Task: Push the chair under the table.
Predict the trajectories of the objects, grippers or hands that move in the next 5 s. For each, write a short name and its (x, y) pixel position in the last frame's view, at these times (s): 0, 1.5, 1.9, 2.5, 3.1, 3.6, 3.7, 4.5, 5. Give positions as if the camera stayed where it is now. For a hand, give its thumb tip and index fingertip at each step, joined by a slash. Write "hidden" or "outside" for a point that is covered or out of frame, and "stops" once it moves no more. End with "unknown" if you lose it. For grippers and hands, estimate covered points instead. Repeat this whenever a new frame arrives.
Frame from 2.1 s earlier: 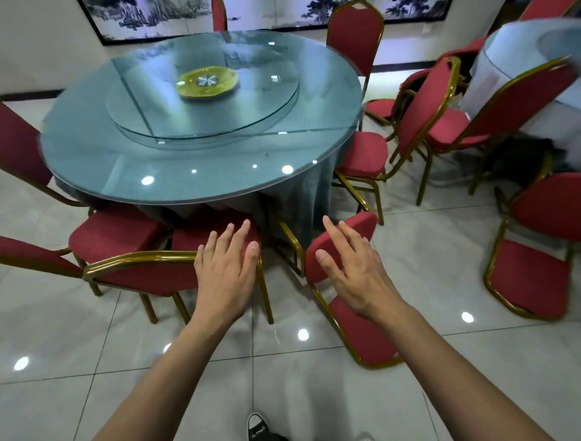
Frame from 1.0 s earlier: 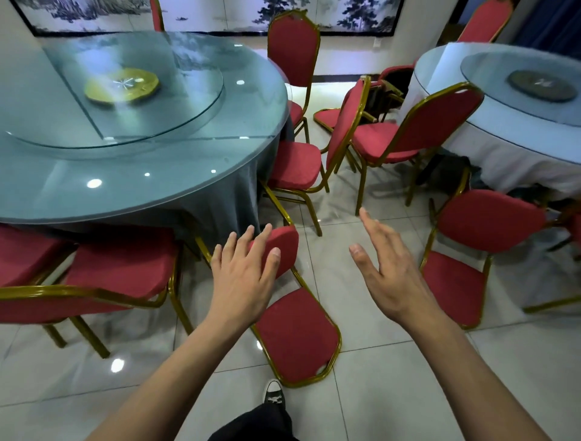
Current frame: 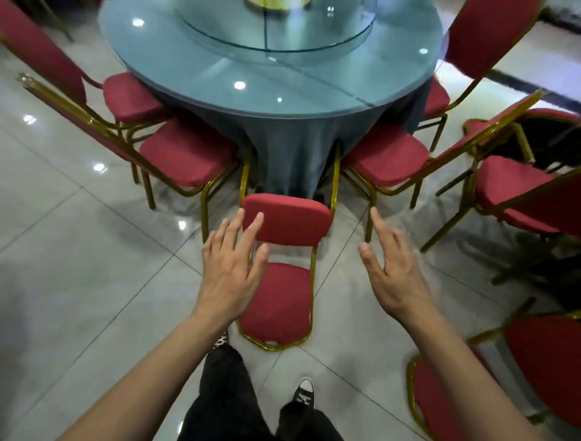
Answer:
red banquet chair with gold frame: (281, 268) (281, 268) (281, 268) (283, 278) (286, 293) (294, 279) (295, 271) (297, 226) (291, 192)
left hand: (263, 249)/(258, 218) (266, 314)/(256, 296) (261, 315)/(253, 297) (256, 329)/(248, 305) (246, 352)/(233, 330) (263, 361)/(260, 345) (273, 362)/(271, 339) (269, 248)/(263, 237) (280, 195)/(270, 178)
right hand: (363, 245)/(375, 211) (295, 315)/(306, 300) (291, 316)/(306, 301) (293, 324)/(307, 310) (312, 341)/(326, 325) (333, 322)/(343, 317) (339, 312)/(345, 313) (345, 272)/(343, 247) (341, 206)/(344, 186)

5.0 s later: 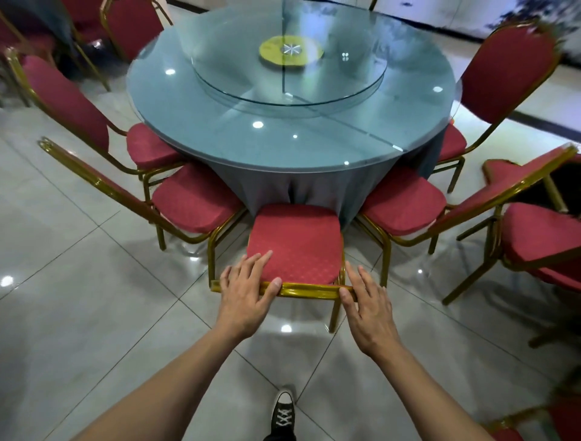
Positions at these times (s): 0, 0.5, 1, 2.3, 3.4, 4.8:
red banquet chair with gold frame: (294, 256) (291, 245) (292, 223) (298, 237) stops
left hand: (276, 277)/(268, 251) (277, 252)/(267, 229) (282, 208)/(271, 193) (274, 209)/(267, 189) (572, 234)/(534, 200) (562, 157)/(538, 144)
right hand: (345, 289)/(349, 262) (339, 261)/(343, 239) (338, 213)/(338, 201) (348, 203)/(352, 182) outside (579, 133)/(564, 121)

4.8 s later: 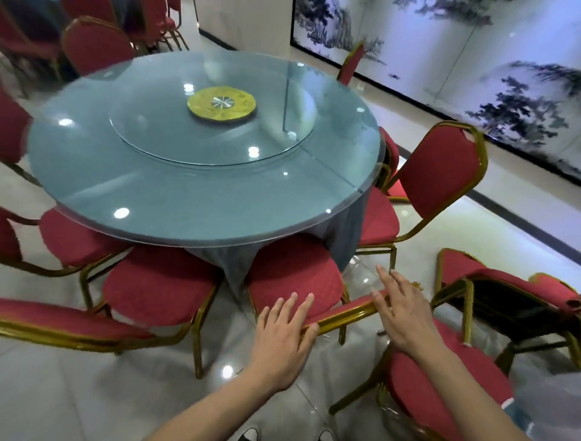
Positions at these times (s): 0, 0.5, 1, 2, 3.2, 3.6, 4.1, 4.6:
red banquet chair with gold frame: (309, 286) (306, 290) (297, 285) (290, 282) (300, 301) stops
left hand: (316, 322)/(312, 292) (328, 307)/(312, 288) (276, 294)/(264, 277) (304, 276)/(288, 255) (323, 176)/(312, 162) (334, 167)/(318, 157) (352, 166)/(329, 161) (376, 161)/(353, 154)
right hand: (376, 288)/(381, 265) (383, 276)/(377, 265) (341, 277)/(344, 261) (359, 264)/(352, 244) (366, 175)/(363, 162) (366, 167)/(357, 156) (370, 161)/(352, 156) (389, 155)/(372, 147)

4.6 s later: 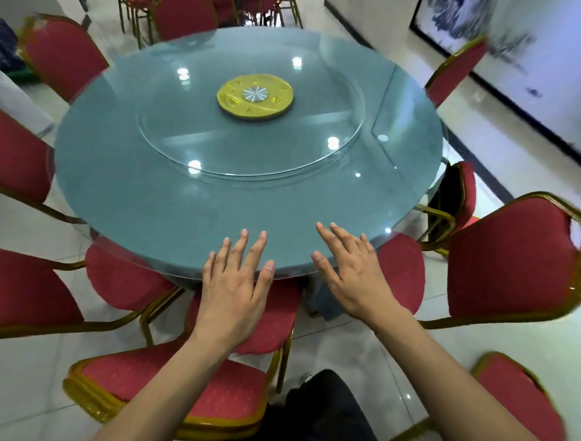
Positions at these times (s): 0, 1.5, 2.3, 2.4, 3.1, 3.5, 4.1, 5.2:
red banquet chair with gold frame: (458, 277) (458, 277) (458, 277) (458, 277) (458, 277) (434, 268) (426, 272) (376, 276)
left hand: (271, 265)/(265, 233) (497, 223)/(456, 205) (522, 204)/(481, 195) (536, 211)/(492, 204) outside/(552, 240) outside/(548, 250) (578, 266)/(540, 262) (474, 272)/(440, 258)
right hand: (321, 254)/(324, 225) (506, 207)/(484, 186) (522, 178)/(496, 165) (526, 180)/(497, 167) (558, 198)/(528, 186) (565, 202)/(528, 204) outside/(547, 218) (539, 236)/(499, 220)

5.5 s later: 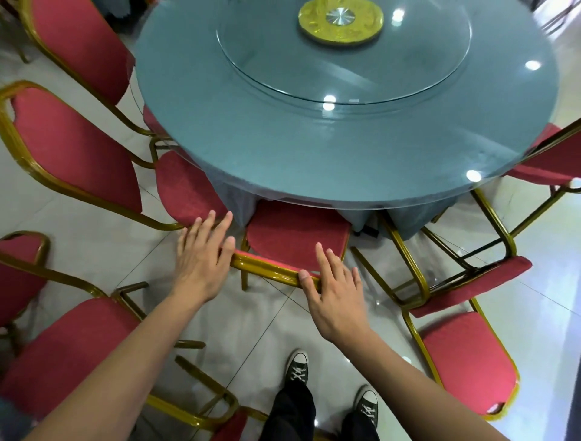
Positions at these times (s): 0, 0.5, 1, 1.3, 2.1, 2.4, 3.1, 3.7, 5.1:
red banquet chair with gold frame: (458, 300) (458, 300) (458, 300) (458, 300) (458, 300) (458, 300) (458, 300) (443, 326) (537, 357)
left hand: (227, 236)/(225, 211) (344, 276)/(330, 232) outside/(558, 314) outside outside outside (529, 395)/(508, 375) (466, 383)/(448, 366) outside/(542, 419)
right hand: (305, 271)/(320, 242) (380, 285)/(392, 244) outside outside outside outside (553, 372)/(549, 352) (500, 368)/(506, 347) outside

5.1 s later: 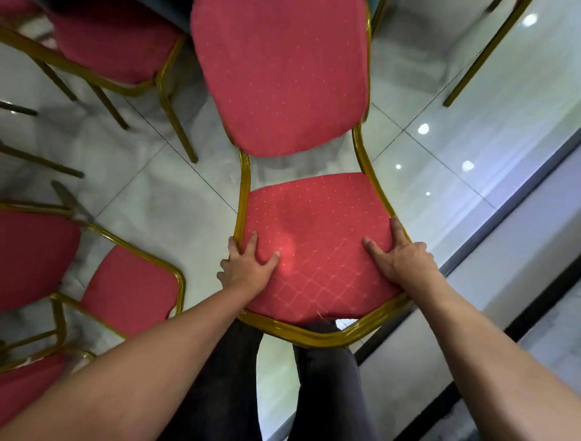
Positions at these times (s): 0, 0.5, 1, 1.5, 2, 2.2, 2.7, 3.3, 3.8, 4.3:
red banquet chair with gold frame: (309, 186) (300, 127) (287, 73) (274, 19) (269, 8) (270, 10) (270, 19) (269, 25) stops
left hand: (277, 251)/(252, 231) (249, 223)/(252, 205) (222, 89)/(220, 70) outside outside outside outside outside outside outside
right hand: (365, 236)/(398, 214) (383, 164)/(404, 171) (390, 64)/(386, 44) outside outside outside outside outside outside outside

